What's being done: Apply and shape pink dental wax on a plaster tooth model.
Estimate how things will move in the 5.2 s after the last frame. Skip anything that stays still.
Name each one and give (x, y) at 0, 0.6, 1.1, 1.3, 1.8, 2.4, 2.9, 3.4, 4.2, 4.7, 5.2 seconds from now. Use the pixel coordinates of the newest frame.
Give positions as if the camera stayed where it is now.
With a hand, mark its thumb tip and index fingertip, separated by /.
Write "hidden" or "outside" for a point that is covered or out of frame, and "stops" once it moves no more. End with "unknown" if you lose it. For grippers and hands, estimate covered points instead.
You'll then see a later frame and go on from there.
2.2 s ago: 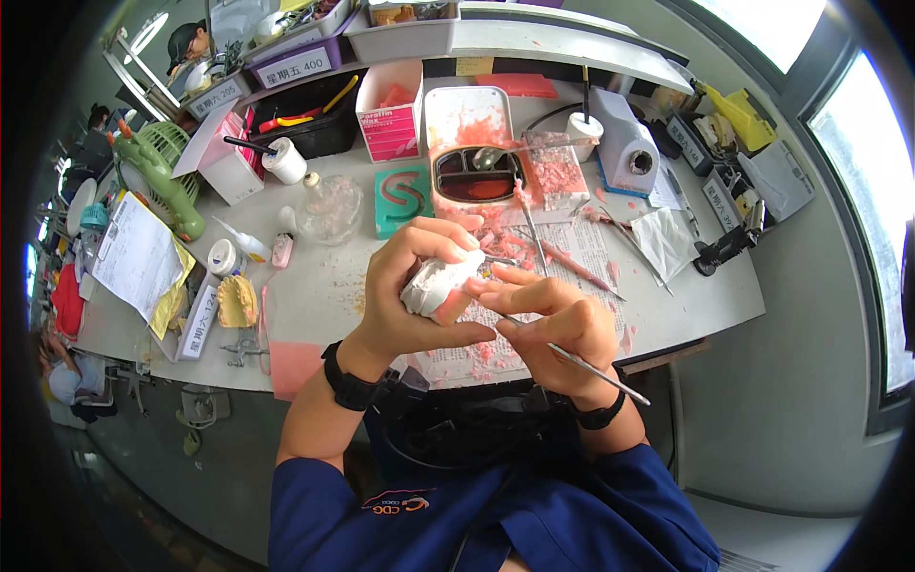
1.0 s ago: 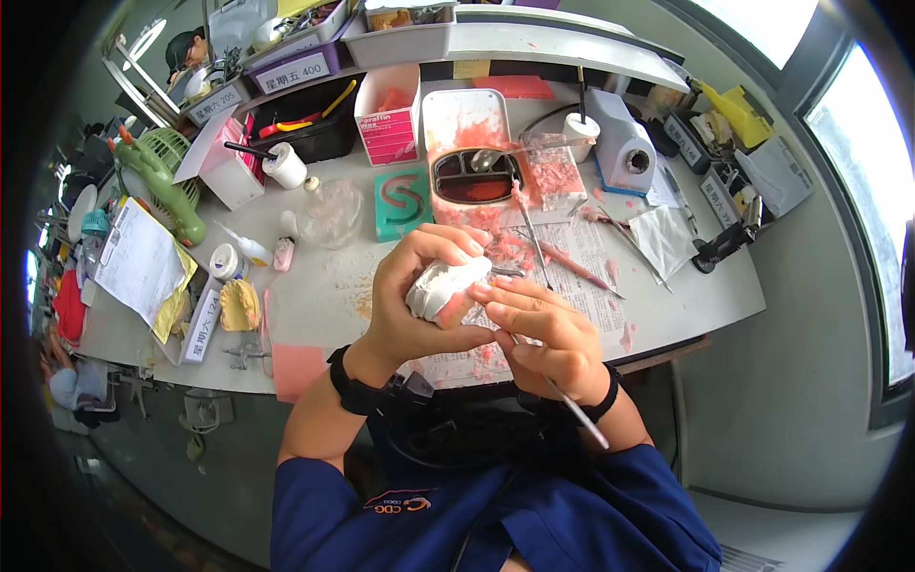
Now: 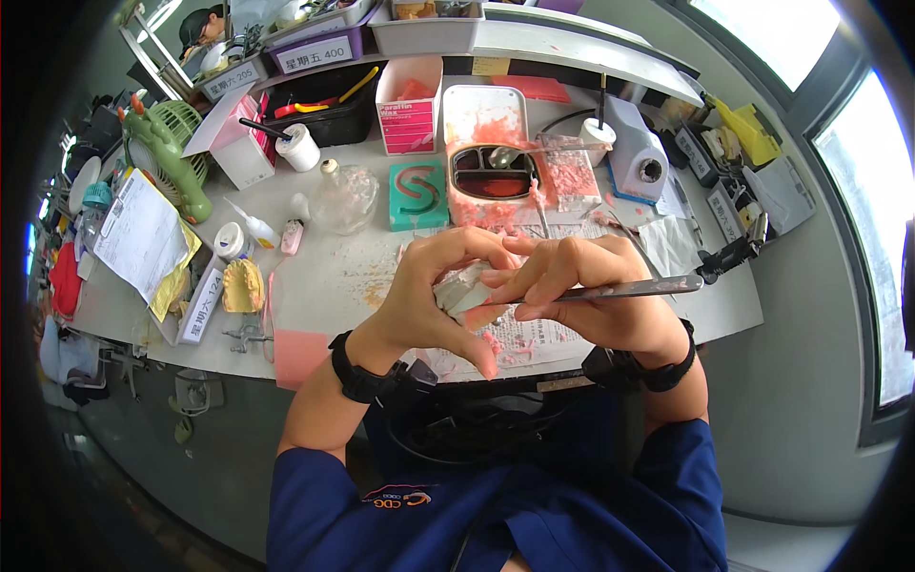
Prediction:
white plaster tooth model with pink wax on articulator: (469, 295) (472, 315) (471, 322) (469, 324) (469, 321) (459, 346) (453, 336) (445, 248) (445, 238) stops
flat metal wax knife: (600, 292) (630, 312) (622, 313) (620, 320) (611, 331) (611, 358) (591, 397) (656, 262) (556, 320) (564, 318) (581, 333)
left hand: (493, 384)/(503, 263) (457, 419)/(519, 277) (463, 418)/(514, 284) (460, 421)/(513, 286) (455, 417)/(512, 291) (443, 369)/(500, 292) (447, 342)/(492, 285) (469, 356)/(462, 212) (493, 293)/(418, 205) (488, 280)/(421, 203) (483, 309)/(419, 196)
right hand: (521, 314)/(542, 305) (533, 335)/(558, 328) (543, 343)/(555, 327) (535, 349)/(553, 335) (527, 347)/(552, 338) (518, 358)/(530, 338) (493, 364)/(522, 370) (585, 226)/(590, 215) (487, 286)/(514, 284) (492, 280)/(520, 285) (516, 309)/(552, 302)

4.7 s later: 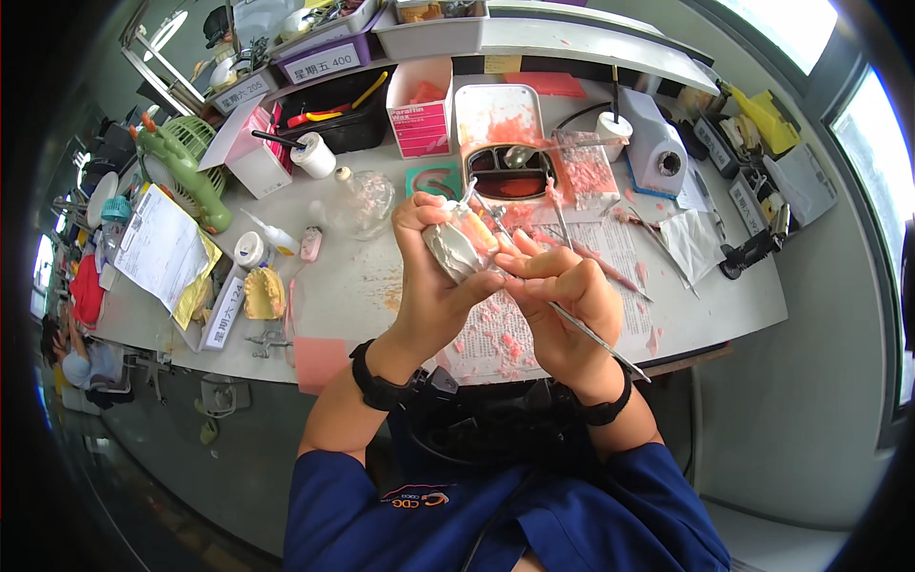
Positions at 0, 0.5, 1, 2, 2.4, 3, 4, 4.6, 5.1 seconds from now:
flat metal wax knife: (579, 323) (596, 339) (608, 310) (585, 319) (595, 314) (593, 314) (562, 320) (564, 320) (632, 349)
left hand: (503, 284)/(435, 209) (497, 315)/(431, 202) (496, 312)/(441, 200) (506, 274)/(444, 207) (502, 276)/(456, 211) (501, 296)/(431, 204) unknown
right hand: (506, 285)/(533, 290) (529, 314)/(566, 307) (530, 271)/(558, 266) (508, 274)/(527, 281) (508, 284)/(536, 286) (512, 283)/(538, 279) (487, 280)/(502, 277) (490, 283)/(506, 280) (567, 338)/(590, 332)

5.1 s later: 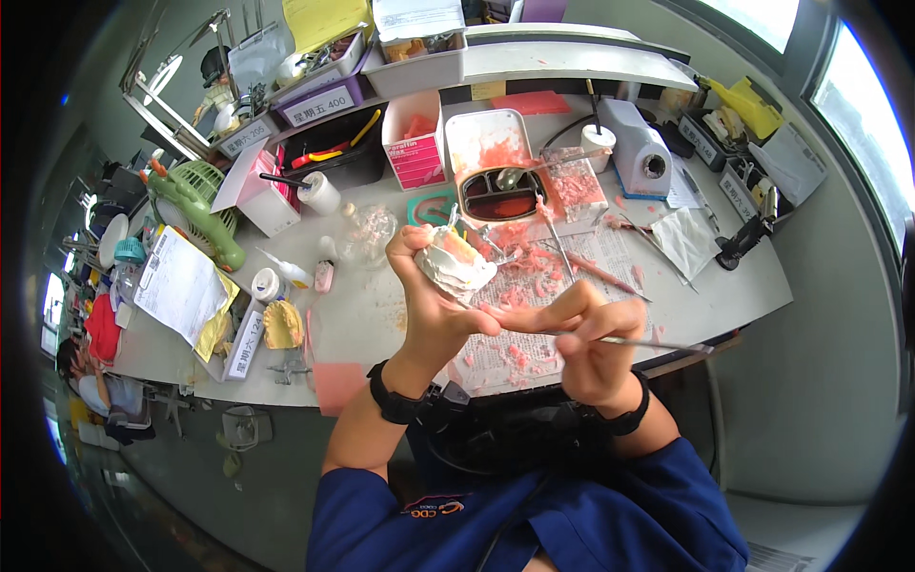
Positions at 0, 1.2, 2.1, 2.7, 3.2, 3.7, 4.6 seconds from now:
white plaster tooth model with pink wax on articulator: (456, 263) (477, 272) (431, 248) (431, 258) stops
pink-handled wax carver: (600, 273) (633, 248) (555, 249) (579, 279) (551, 256) (552, 263) (558, 269)
left hand: (489, 324)/(418, 231) (519, 301)/(477, 253) (481, 252)/(418, 224) (501, 289)/(416, 232) (493, 265)/(418, 231) unknown
right hand: (553, 336)/(573, 329) (646, 255)/(645, 245) (494, 241)/(482, 215) (510, 296)/(511, 273) (493, 261)/(506, 236) (479, 272)/(494, 255) (477, 276)/(492, 262)

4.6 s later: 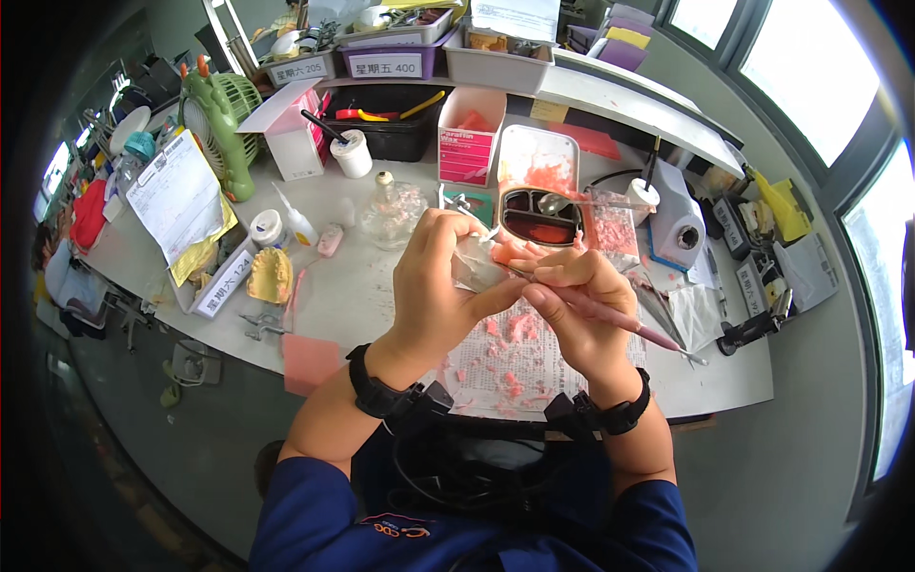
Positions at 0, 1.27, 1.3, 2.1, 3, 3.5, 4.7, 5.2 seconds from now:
pink-handled wax carver: (606, 313) (608, 320) (607, 322) (601, 336) (608, 341) (608, 342) (600, 312) (603, 328)

